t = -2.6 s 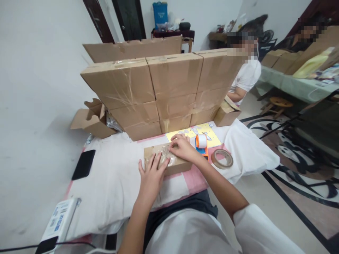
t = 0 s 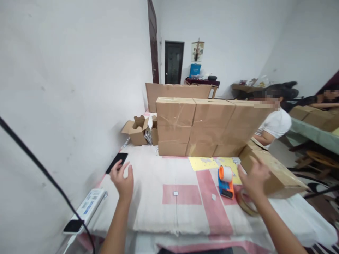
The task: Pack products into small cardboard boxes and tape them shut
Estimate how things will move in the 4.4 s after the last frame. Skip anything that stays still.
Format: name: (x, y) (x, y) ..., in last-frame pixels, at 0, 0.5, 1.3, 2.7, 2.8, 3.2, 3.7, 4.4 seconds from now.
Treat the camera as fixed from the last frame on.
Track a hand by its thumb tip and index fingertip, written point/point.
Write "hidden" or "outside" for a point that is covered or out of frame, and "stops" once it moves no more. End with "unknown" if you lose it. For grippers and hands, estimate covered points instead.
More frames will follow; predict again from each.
small cardboard box: (137, 132) (137, 130) (119, 138) (194, 189) (195, 187) (199, 192) (197, 187) (197, 192)
plastic-wrapped product packet: (149, 133) (147, 132) (140, 141) (193, 186) (199, 178) stops
left hand: (131, 166)/(129, 164) (141, 133)/(137, 124) (114, 140)/(117, 139) (169, 183)/(168, 179) (168, 182)/(160, 172) (182, 220)/(179, 185) (180, 187)/(170, 170) (185, 198)/(191, 187)
right hand: (238, 165)/(249, 157) (147, 142)/(146, 135) (143, 146)/(140, 145) (211, 185)/(199, 181) (221, 183)/(213, 173) (227, 192)/(215, 184) (217, 182)/(218, 167) (223, 178)/(228, 174)

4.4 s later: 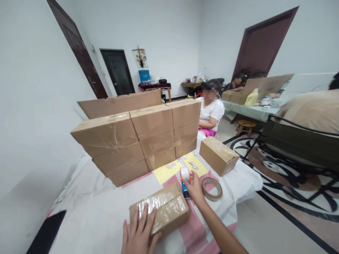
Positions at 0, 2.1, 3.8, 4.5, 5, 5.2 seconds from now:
small cardboard box: (160, 212) (145, 206) (145, 206) (145, 206) (150, 201) (149, 204)
orange and blue tape dispenser: (186, 185) (205, 183) (200, 188) (170, 174) stops
white, nearly empty tape roll: (185, 174) (206, 174) (199, 178) (176, 167) stops
left hand: (150, 228)/(154, 209) (202, 214)/(206, 232) (170, 236)/(173, 246) (163, 211)/(165, 214) (136, 210)/(127, 198) (136, 202)/(133, 186)
right hand: (185, 178)/(189, 171) (214, 174)/(207, 178) (204, 176)/(201, 178) (161, 197)/(162, 199) (165, 172)/(168, 178) (147, 186)/(151, 190)

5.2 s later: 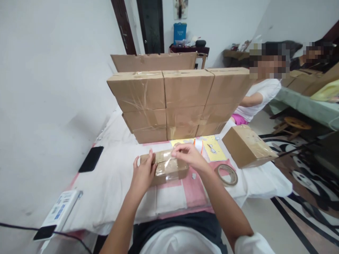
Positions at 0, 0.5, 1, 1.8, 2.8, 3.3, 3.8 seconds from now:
orange and blue tape dispenser: (198, 147) (198, 147) (199, 151) (247, 165) (276, 199) (260, 193) (263, 192)
white, nearly empty tape roll: (198, 145) (198, 145) (199, 144) (222, 156) (229, 167) (231, 164) (234, 164)
left hand: (155, 161)/(155, 148) (168, 180)/(170, 171) (164, 175)/(169, 170) (209, 176)/(216, 170) (214, 184)/(218, 182) (213, 168)/(212, 165) (224, 177)/(221, 181)
right hand: (171, 153)/(172, 157) (164, 156)/(167, 158) (201, 149)/(201, 148) (219, 154)/(215, 154) (223, 166)/(216, 160) (227, 166)/(221, 163) (234, 167)/(223, 162)

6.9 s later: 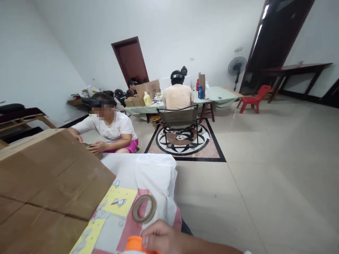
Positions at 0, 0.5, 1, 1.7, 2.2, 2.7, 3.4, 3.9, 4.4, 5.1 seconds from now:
orange and blue tape dispenser: (139, 246) (147, 245) (154, 244) (148, 224) (154, 206) outside outside stops
white, nearly empty tape roll: hidden hidden outside outside outside outside outside (140, 164) (145, 173) (145, 173)
brownish packing tape roll: (144, 209) (144, 209) (144, 209) (144, 209) (144, 209) (144, 209) (144, 209) (144, 209) (144, 209) (136, 218)

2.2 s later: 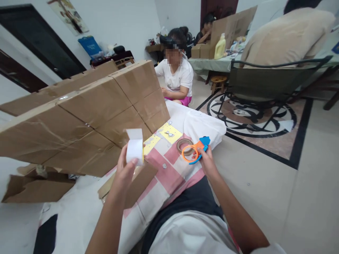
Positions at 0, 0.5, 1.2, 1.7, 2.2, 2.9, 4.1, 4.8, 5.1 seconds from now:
orange and blue tape dispenser: (196, 150) (169, 166) (161, 159) (161, 159) (161, 159) (161, 159) (161, 159) (161, 159) (159, 163)
white, nearly empty tape roll: (135, 150) (139, 137) (146, 143) (194, 116) (194, 126) stops
left hand: (138, 155)/(133, 141) (127, 130)/(139, 132) (151, 142)/(144, 130) (140, 148)/(136, 140) (151, 160)/(154, 154) (182, 156)/(181, 148) (180, 157)/(182, 158) (180, 172)/(183, 170) (169, 174)/(161, 163)
right hand: (197, 147)/(201, 143) (167, 161)/(172, 146) (154, 154)/(150, 138) (198, 120)/(193, 112) (192, 142)/(189, 138) (180, 142)/(182, 147) (183, 149)/(182, 149) (184, 144)/(187, 148) (184, 147)/(186, 149)

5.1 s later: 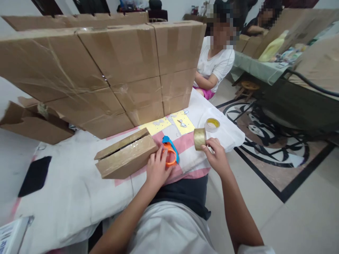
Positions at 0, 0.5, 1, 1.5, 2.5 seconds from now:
orange and blue tape dispenser: (170, 152) (167, 154) (170, 159) (170, 160) (170, 171)
brownish packing tape roll: (200, 139) (194, 148) (182, 149) (180, 149) (177, 158)
left hand: (172, 164)/(168, 150) (174, 162)/(166, 146) (173, 158)/(164, 139) (165, 150)/(163, 138) (159, 154)/(163, 145)
right hand: (203, 146)/(204, 149) (199, 160)/(198, 158) (187, 160)/(185, 160) (185, 161)/(182, 159) (186, 172)/(178, 167)

